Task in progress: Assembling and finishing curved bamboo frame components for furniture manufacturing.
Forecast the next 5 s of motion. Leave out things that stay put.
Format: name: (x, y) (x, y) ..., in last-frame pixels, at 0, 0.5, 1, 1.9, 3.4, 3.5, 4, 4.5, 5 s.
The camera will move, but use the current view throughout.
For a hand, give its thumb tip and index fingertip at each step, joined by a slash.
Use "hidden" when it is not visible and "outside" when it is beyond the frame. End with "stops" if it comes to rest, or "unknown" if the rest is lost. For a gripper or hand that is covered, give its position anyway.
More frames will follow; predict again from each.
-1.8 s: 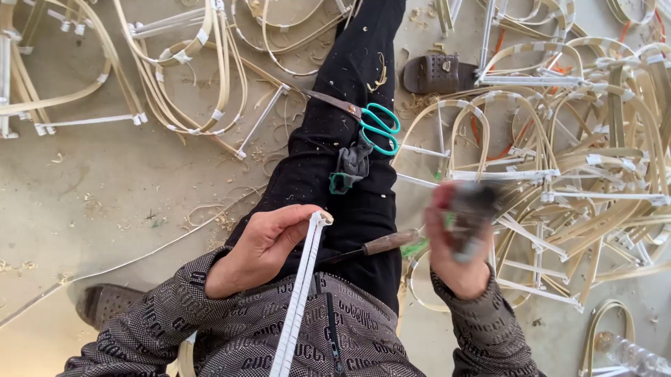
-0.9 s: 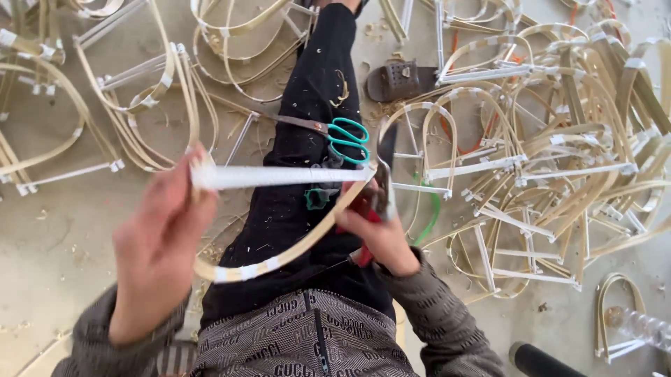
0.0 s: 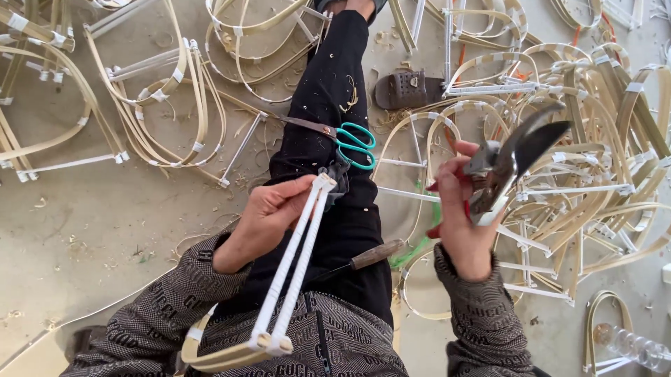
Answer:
red-handled pruning shears: (501, 173) (344, 193) (327, 254) (327, 254) (327, 254) (327, 254) (327, 254) (327, 254) (302, 236)
U-shaped bamboo frame with white crossbar: (273, 288) (210, 236) (287, 163) (443, 134) hidden hidden hidden hidden hidden
U-shaped bamboo frame with white crossbar: (136, 47) (136, 47) (136, 47) (136, 47) (382, 165) (386, 175) (349, 147) (219, 197) (239, 286)
left hand: (310, 199)/(324, 179) (286, 169)/(302, 162) (190, 130)/(194, 98) (207, 153)/(194, 109) (250, 267)/(262, 264) (258, 270)/(269, 265) (257, 250)/(271, 221) (211, 123)/(216, 98) (263, 200)/(280, 188)
right hand: (431, 179)/(447, 152) (343, 213)/(353, 174) (369, 217)/(349, 199) (440, 188)/(439, 172) (330, 206)/(321, 189) (331, 205)/(327, 185) (337, 201)/(337, 188) (300, 281)/(300, 247) (324, 265)/(310, 211)

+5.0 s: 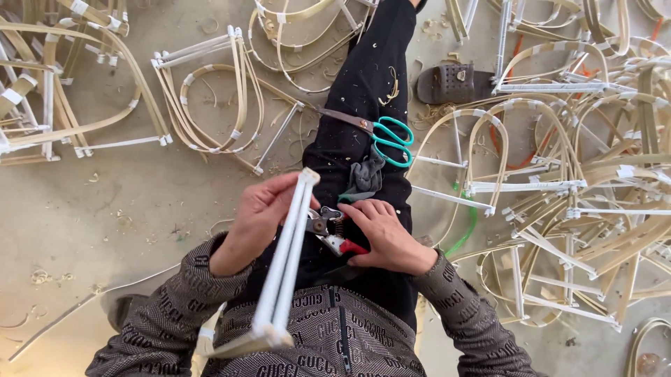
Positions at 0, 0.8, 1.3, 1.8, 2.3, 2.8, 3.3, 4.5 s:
red-handled pruning shears: (333, 228) (477, 209) (373, 236) (375, 231) (412, 180) (386, 208) (388, 225) (386, 240)
U-shaped bamboo frame with white crossbar: (267, 278) (313, 312) (310, 312) (311, 316) (354, 221) (302, 294) (335, 308) (343, 312)
left hand: (297, 189)/(315, 178) (326, 219)/(341, 210) (331, 230)/(348, 217) (335, 239)/(355, 223) (296, 271)/(309, 210) (344, 212)/(359, 200) (343, 230)/(355, 216) (346, 230)/(360, 219)
right hand: (353, 259)/(343, 203) (432, 211)/(459, 180) (387, 262)/(375, 201) (374, 234)/(382, 218) (375, 192)/(379, 178) (360, 232)/(366, 204) (402, 242)/(403, 200) (387, 258)/(386, 234)

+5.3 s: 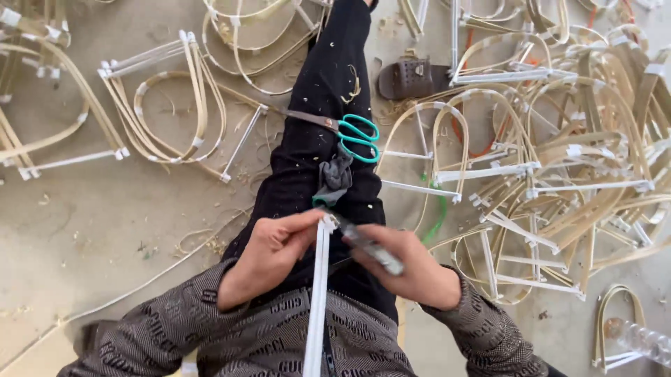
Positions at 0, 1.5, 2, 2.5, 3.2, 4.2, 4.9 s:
red-handled pruning shears: (362, 243) (308, 219) (317, 235) stops
U-shaped bamboo frame with white crossbar: (315, 309) (184, 217) (447, 131) (580, 226) hidden hidden hidden
U-shaped bamboo frame with white crossbar: (155, 99) (155, 99) (155, 99) (149, 65) (357, 173) (264, 229) (246, 292)
left hand: (314, 226)/(328, 212) (206, 141)/(222, 137) (222, 135)/(208, 103) (184, 132)/(182, 123) (258, 289)/(271, 272) (221, 137)/(226, 109) (300, 203)/(311, 177)
right hand: (356, 260)/(350, 238) (318, 257)/(316, 190) (461, 196)/(459, 182) (438, 194)/(428, 178) (338, 168)/(333, 162) (280, 324)/(300, 296) (324, 232)/(334, 194)

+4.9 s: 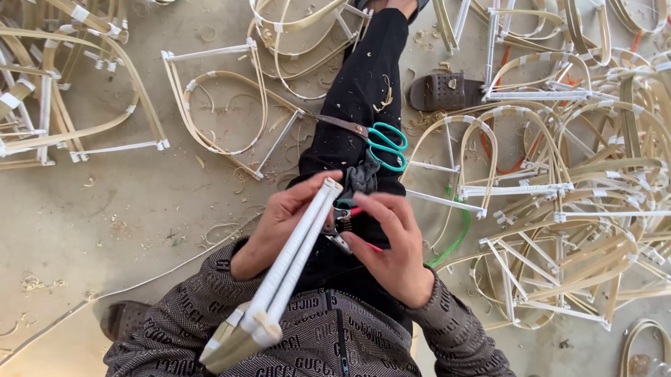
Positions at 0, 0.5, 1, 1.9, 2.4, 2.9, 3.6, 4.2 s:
red-handled pruning shears: (344, 225) (344, 225) (344, 225) (344, 225) (344, 225) (342, 225) (381, 219) (352, 248)
U-shaped bamboo frame with white crossbar: (273, 283) (296, 269) (345, 232) (311, 256) (308, 258) (263, 236) (313, 312) (316, 231)
grey cloth with green trim: (360, 182) (360, 182) (360, 182) (361, 185) (378, 186) (362, 180) (362, 180) (362, 189)
left hand: (325, 205)/(337, 181) (310, 188)/(321, 171) (281, 291)/(304, 214) (327, 169)/(334, 143) (331, 177)/(345, 158) (302, 153)/(311, 136) (338, 225)/(353, 210) (285, 158)/(286, 130)
right hand: (347, 234)/(360, 197) (341, 241)/(354, 178) (363, 205)/(355, 190) (361, 193)/(362, 165) (388, 178)/(383, 159) (362, 255)/(355, 205) (410, 236)/(395, 193) (366, 215)/(369, 181)

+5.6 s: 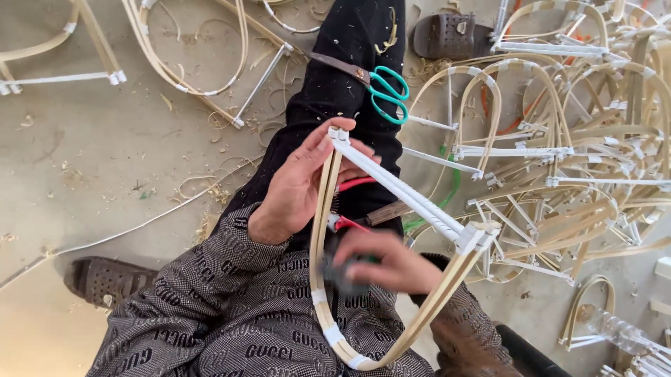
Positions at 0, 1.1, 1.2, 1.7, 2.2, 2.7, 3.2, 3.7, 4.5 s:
U-shaped bamboo frame with white crossbar: (388, 257) (393, 256) (395, 251) (346, 166) (383, 177) (433, 263) (430, 254) (424, 248) (435, 273)
grey cloth with green trim: (346, 272) (352, 154) (349, 152) (393, 205) (353, 142) (376, 155) (379, 152) (390, 154) (383, 169)
left hand: (325, 137)/(351, 122) (306, 121)/(356, 111) (305, 122)/(356, 108) (209, 95)/(242, 49) (308, 335)/(312, 303) (353, 198)/(352, 144) (351, 189)/(366, 153) (352, 195)/(370, 161) (365, 199)/(378, 164)
right hand: (349, 275)/(341, 263) (345, 168)/(349, 147) (344, 171)/(346, 150) (390, 227)/(378, 214) (355, 158)/(356, 131) (365, 159)/(368, 139) (378, 159)/(387, 138) (391, 159)/(389, 140) (375, 185)/(375, 159)

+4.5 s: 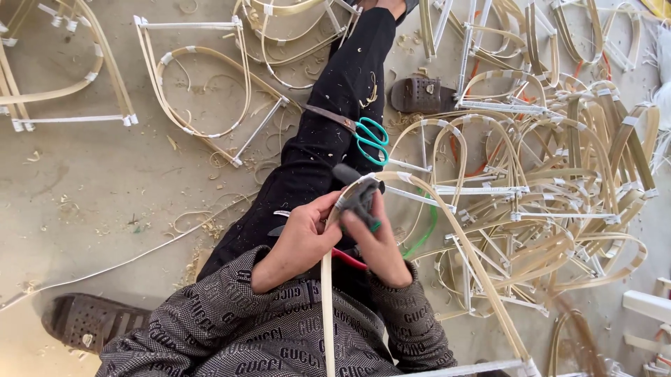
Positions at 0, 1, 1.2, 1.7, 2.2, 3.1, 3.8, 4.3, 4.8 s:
U-shaped bamboo frame with white crossbar: (409, 288) (425, 239) (428, 232) (431, 230) (428, 236) (447, 212) (442, 235) (413, 233) (367, 210)
grey cloth with green trim: (360, 196) (348, 197) (358, 194) (360, 197) (360, 198) (432, 160) (440, 163) (422, 165) (414, 140)
left hand: (345, 223)/(355, 192) (333, 220)/(334, 184) (338, 223)/(341, 190) (339, 224)/(347, 197) (341, 226)/(346, 213) (344, 240)/(359, 213) (344, 256)/(357, 244) (336, 259)/(347, 245) (318, 251)/(329, 239)
right hand: (352, 211)/(352, 189) (335, 206)/(338, 188) (341, 195)/(346, 194) (350, 192)/(354, 191) (349, 198)/(352, 193) (418, 155)/(419, 151) (445, 159)/(442, 152) (428, 166)/(421, 160) (416, 148)/(411, 142)

